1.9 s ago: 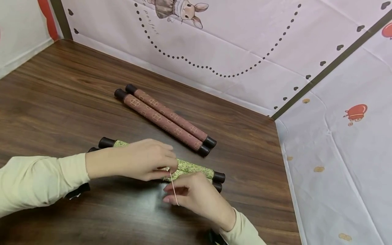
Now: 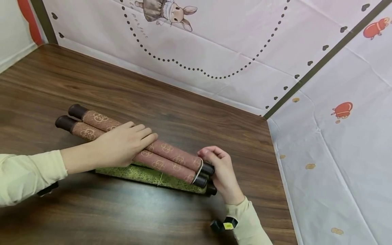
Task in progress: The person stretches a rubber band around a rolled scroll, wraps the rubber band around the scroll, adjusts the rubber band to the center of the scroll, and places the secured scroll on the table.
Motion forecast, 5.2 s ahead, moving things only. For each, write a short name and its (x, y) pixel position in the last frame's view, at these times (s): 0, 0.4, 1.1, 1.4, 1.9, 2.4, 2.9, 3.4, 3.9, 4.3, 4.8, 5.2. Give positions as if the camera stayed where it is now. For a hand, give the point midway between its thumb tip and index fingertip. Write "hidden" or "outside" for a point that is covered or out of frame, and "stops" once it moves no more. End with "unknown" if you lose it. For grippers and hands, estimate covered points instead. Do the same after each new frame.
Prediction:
reddish-brown patterned scroll: (136, 146) (131, 148) (135, 159) (133, 153) (130, 151) (123, 144) (121, 143) (121, 147) (121, 148) (126, 167) (121, 162) (127, 167)
white rubber band: (198, 171) (194, 176) (198, 185) (193, 185) (199, 176) (206, 164) (205, 167) (200, 174) (196, 180) (198, 200) (203, 184) (189, 185)
left hand: (139, 144) (134, 147) (138, 156) (138, 152) (137, 149) (131, 139) (128, 141) (126, 145) (126, 147) (130, 161) (132, 159) (135, 165)
right hand: (196, 150) (193, 168) (200, 171) (206, 166) (184, 163) (194, 154) (191, 156) (201, 158) (188, 178) (196, 170) (190, 160) (168, 167)

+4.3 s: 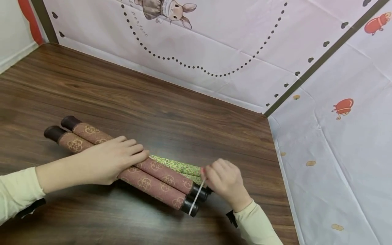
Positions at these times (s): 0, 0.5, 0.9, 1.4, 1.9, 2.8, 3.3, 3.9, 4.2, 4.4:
reddish-brown patterned scroll: (126, 164) (121, 158) (126, 163) (125, 160) (118, 152) (129, 146) (111, 140) (148, 157) (143, 155) (160, 161)
white rubber band: (197, 196) (202, 181) (188, 182) (192, 184) (191, 158) (188, 151) (180, 147) (191, 160) (197, 166) (195, 167)
left hand: (130, 158) (132, 156) (135, 162) (133, 160) (130, 149) (128, 144) (122, 139) (119, 148) (120, 148) (130, 151)
right hand: (195, 167) (189, 157) (168, 163) (183, 160) (185, 165) (166, 175) (181, 165) (178, 168) (185, 167) (174, 167)

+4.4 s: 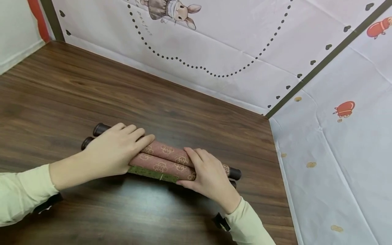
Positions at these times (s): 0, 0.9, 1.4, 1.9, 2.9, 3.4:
reddish-brown patterned scroll: (162, 159) (170, 161) (162, 155) (160, 138) (159, 141) hidden
white rubber band: (196, 165) (187, 172) (180, 160) (172, 139) (171, 144) hidden
left hand: (134, 148) (142, 152) (134, 146) (139, 132) (140, 136) unknown
right hand: (177, 165) (171, 163) (181, 160) (197, 147) (194, 151) unknown

